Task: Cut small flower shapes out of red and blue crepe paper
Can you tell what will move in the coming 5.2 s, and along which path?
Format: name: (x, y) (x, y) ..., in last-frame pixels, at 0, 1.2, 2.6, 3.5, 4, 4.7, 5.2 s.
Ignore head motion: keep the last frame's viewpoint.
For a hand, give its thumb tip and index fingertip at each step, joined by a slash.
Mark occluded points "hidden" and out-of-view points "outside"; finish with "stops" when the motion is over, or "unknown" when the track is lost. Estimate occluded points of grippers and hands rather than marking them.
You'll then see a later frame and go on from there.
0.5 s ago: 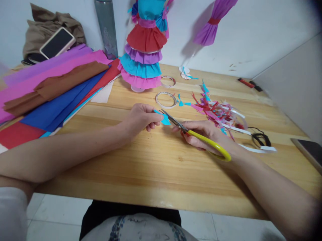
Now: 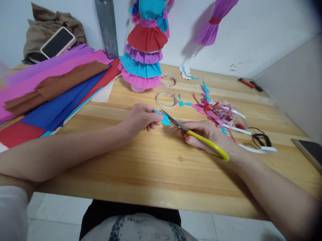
scissors with yellow and red handles: hidden (190, 135) (187, 121) (184, 119) (192, 114) (184, 124) (185, 125)
small blue crepe paper piece: (165, 120) (164, 123) (170, 128) (170, 126) (171, 120) (177, 131) (176, 133)
left hand: (161, 118)/(159, 124) (161, 121)/(158, 126) (168, 126)/(166, 131) (167, 120)/(165, 123) (165, 117)/(163, 124) (169, 130)/(175, 135) (167, 139)/(170, 144)

